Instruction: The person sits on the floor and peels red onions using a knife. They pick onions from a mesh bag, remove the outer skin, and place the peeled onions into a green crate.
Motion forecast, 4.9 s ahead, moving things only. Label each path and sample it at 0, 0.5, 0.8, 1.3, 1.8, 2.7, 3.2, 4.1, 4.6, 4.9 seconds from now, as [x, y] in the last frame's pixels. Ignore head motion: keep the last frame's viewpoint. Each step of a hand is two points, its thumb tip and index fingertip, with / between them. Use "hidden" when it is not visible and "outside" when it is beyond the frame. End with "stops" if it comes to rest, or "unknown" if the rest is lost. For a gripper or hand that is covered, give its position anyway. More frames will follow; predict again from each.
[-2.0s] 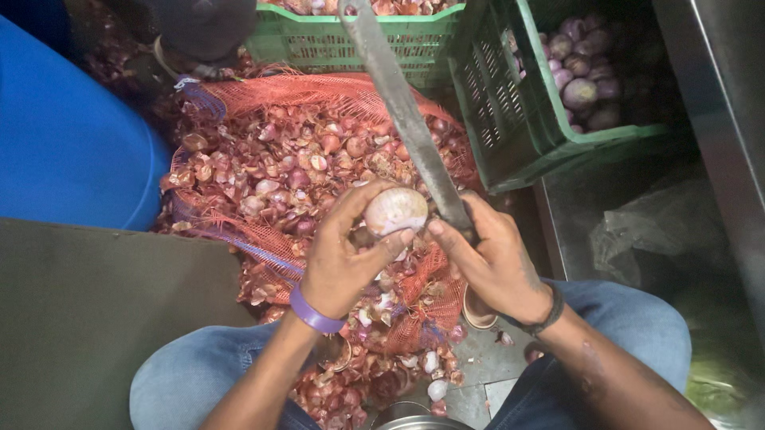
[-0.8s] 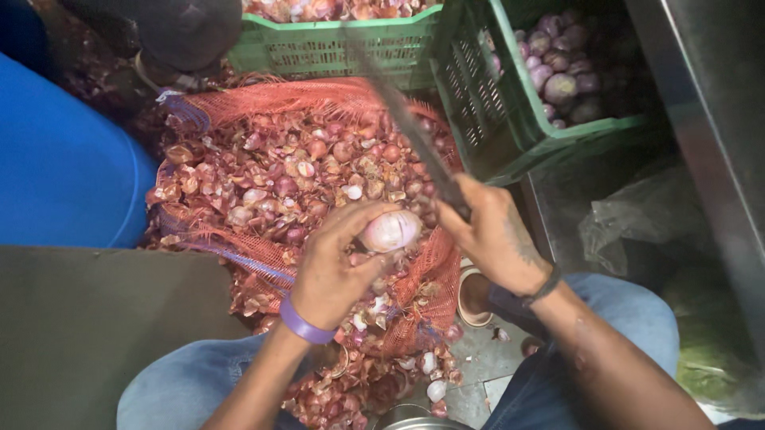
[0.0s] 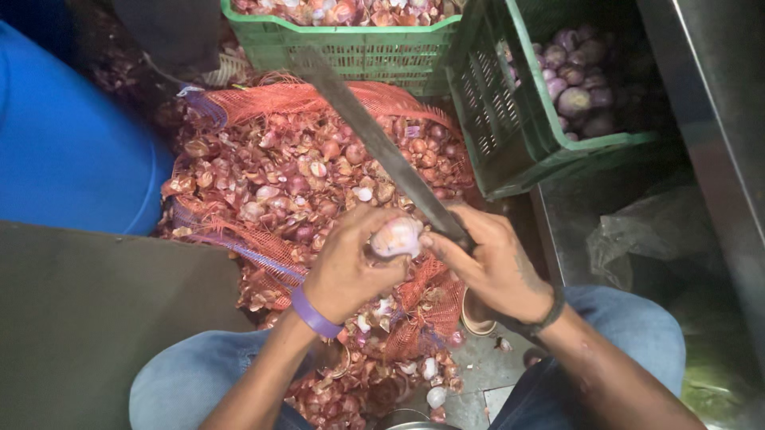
long steel knife: [394, 164] [372, 192] [398, 179] [414, 156] [386, 196] [370, 201] [412, 182] [425, 182] [438, 166] [377, 195]
pale purple onion: [396, 236] [390, 229] [394, 236] [394, 230] [387, 229] [388, 226] [387, 225] [396, 228] [394, 231] [380, 223]
left hand: [402, 261]/[401, 217] [398, 249]/[398, 213] [398, 261]/[402, 221] [395, 255]/[400, 208] [395, 251]/[389, 212] [386, 247]/[383, 215] [389, 247]/[393, 204] [386, 253]/[403, 207] [388, 254]/[398, 211] [390, 238]/[379, 205]
right hand: [428, 245]/[428, 225] [437, 246]/[445, 235] [439, 223]/[455, 219] [428, 231]/[436, 236] [429, 238]/[445, 241] [432, 255]/[445, 250] [443, 224]/[459, 226] [437, 232]/[447, 198] [442, 221]/[448, 226] [422, 247]/[435, 248]

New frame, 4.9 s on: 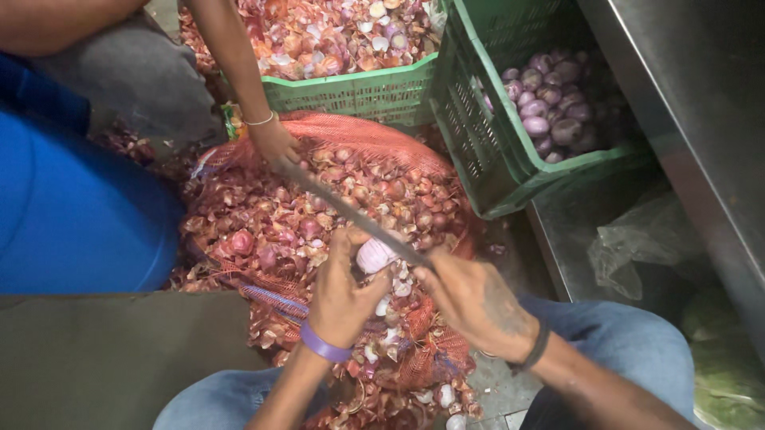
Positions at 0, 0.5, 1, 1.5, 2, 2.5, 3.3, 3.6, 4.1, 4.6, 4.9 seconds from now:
long steel knife: [373, 228] [398, 195] [375, 225] [398, 196] [367, 222] [387, 205] [370, 214] [360, 214] [394, 181] [362, 221] [398, 200]
left hand: [389, 268]/[374, 237] [392, 272]/[387, 246] [393, 271]/[375, 243] [387, 264]/[376, 229] [382, 255]/[368, 231] [378, 256]/[360, 232] [383, 258]/[352, 240] [383, 259]/[351, 239] [398, 272]/[373, 244] [385, 267]/[369, 234] [385, 271]/[369, 235]
right hand: [421, 274]/[434, 274] [416, 272]/[423, 257] [421, 273]/[427, 267] [430, 252]/[444, 251] [415, 262]/[432, 263] [426, 249]/[440, 255] [411, 257]/[427, 262] [410, 263]/[427, 266] [409, 252]/[424, 258] [413, 271]/[427, 258] [416, 257]/[434, 251]

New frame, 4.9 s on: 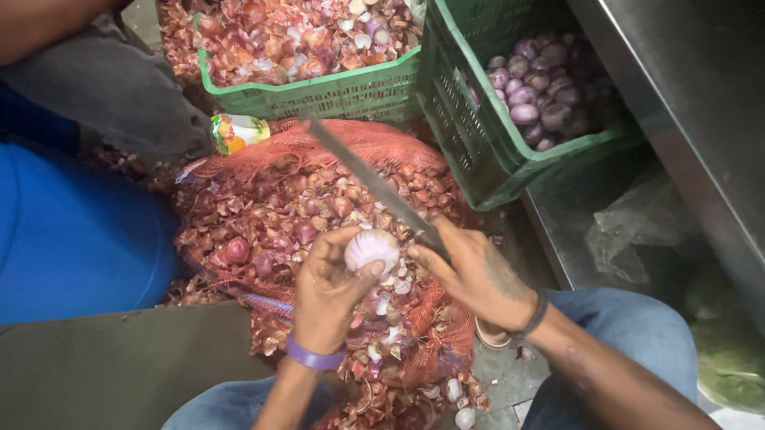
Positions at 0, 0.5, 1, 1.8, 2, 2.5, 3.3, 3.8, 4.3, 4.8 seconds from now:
long steel knife: [390, 197] [383, 201] [391, 183] [409, 172] [359, 221] [412, 161] [364, 206] [385, 193] [350, 228] [389, 185]
left hand: [380, 269]/[363, 234] [384, 272]/[370, 232] [391, 279]/[378, 237] [388, 272]/[371, 235] [379, 263]/[362, 231] [387, 268]/[373, 233] [371, 257]/[367, 233] [384, 267]/[368, 232] [383, 264]/[361, 235] [391, 272]/[371, 241]
right hand: [411, 253]/[429, 246] [420, 253]/[432, 255] [413, 262]/[419, 247] [423, 235]/[432, 235] [419, 265]/[429, 260] [416, 237]/[422, 243] [414, 250]/[430, 250] [410, 257]/[422, 249] [410, 269]/[424, 267] [406, 255]/[412, 243]

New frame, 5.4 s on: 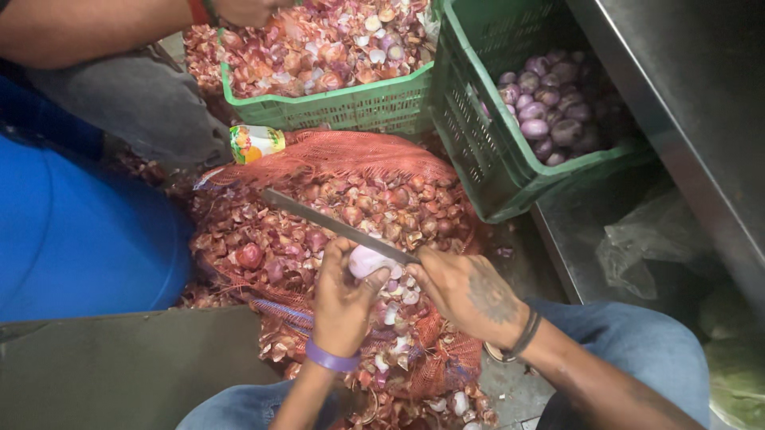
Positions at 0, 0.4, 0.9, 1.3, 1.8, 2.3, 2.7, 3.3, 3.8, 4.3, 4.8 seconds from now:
long steel knife: [359, 236] [380, 217] [394, 196] [381, 218] [386, 217] [383, 216] [405, 195] [401, 210] [393, 212] [420, 190] [405, 216]
pale purple onion: [373, 260] [371, 259] [385, 271] [375, 257] [374, 258] [380, 263] [389, 267] [386, 264] [391, 270] [389, 268] [371, 256]
left hand: [386, 271]/[367, 242] [384, 271]/[366, 244] [397, 289]/[386, 260] [383, 266]/[371, 232] [371, 262]/[370, 234] [376, 266]/[375, 236] [392, 276]/[388, 242] [391, 273]/[383, 239] [401, 285]/[390, 250] [397, 278]/[389, 241] [358, 255]/[373, 238]
right hand: [415, 271]/[428, 273] [421, 253]/[431, 258] [411, 260]/[415, 261] [428, 261]/[440, 273] [432, 253]/[447, 258] [428, 256]/[438, 254] [420, 256]/[429, 258] [419, 264]/[430, 260] [415, 263]/[426, 268] [430, 249]/[433, 253] [433, 269]/[436, 238]

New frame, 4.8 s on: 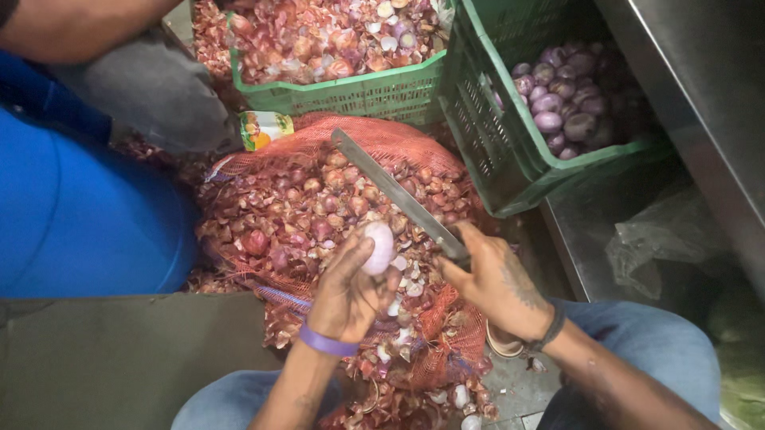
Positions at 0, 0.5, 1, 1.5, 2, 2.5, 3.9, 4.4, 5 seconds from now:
long steel knife: [412, 208] [433, 232] [451, 253] [466, 272] [455, 260] [444, 253] [465, 242] [562, 253] [503, 250]
pale purple onion: [377, 247] [441, 220] hidden hidden hidden hidden hidden hidden hidden
handful of onion skins: hidden hidden hidden hidden hidden [340, 263] [353, 199] [372, 21] hidden
left hand: [364, 246]/[379, 229] [447, 191]/[445, 180] [326, 165]/[323, 162] [319, 251]/[283, 221] [305, 255]/[284, 239] [358, 276]/[356, 249] [362, 199]/[351, 196] [397, 28]/[370, 9] [393, 196]/[402, 182]
right hand: [439, 262]/[443, 231] [406, 323]/[403, 309] [487, 284]/[495, 284] [515, 322]/[495, 282] [506, 311]/[476, 261] [502, 308]/[474, 257] [506, 302]/[508, 276] [524, 293]/[530, 273] [538, 315]/[537, 290]

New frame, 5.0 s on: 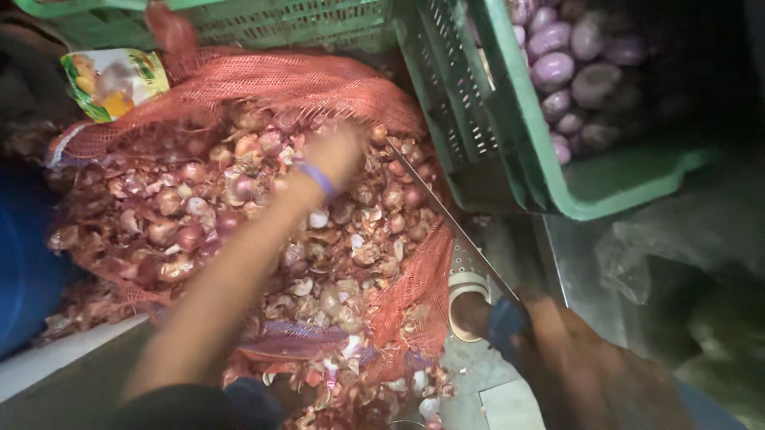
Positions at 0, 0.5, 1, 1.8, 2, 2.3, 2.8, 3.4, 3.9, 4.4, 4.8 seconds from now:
long steel knife: [476, 248] [483, 241] [466, 236] [361, 258] [356, 267] [352, 278] [287, 278] [350, 218] [318, 183] [346, 251] [336, 284]
red onion with skin: hidden hidden hidden [310, 265] [299, 284] [295, 277] [333, 277] [304, 228] [314, 245] [324, 262] [303, 251]
left hand: [345, 152]/[357, 133] [361, 210]/[360, 185] [307, 205]/[287, 181] [263, 240]/[321, 232] [243, 238]/[327, 228] [239, 230]/[311, 241] [315, 253]/[348, 255] [343, 244]/[285, 233] [296, 206]/[319, 192] [285, 220]/[331, 224] [268, 214]/[309, 223]
right hand: [512, 337]/[512, 300] [522, 331]/[530, 286] [511, 323]/[513, 283] [392, 329]/[374, 310] [402, 351]/[385, 335] [396, 366]/[378, 349] [340, 371]/[323, 365] [387, 303]/[397, 290] [351, 273]/[361, 250] [388, 324]/[376, 324] [361, 348]/[356, 353]

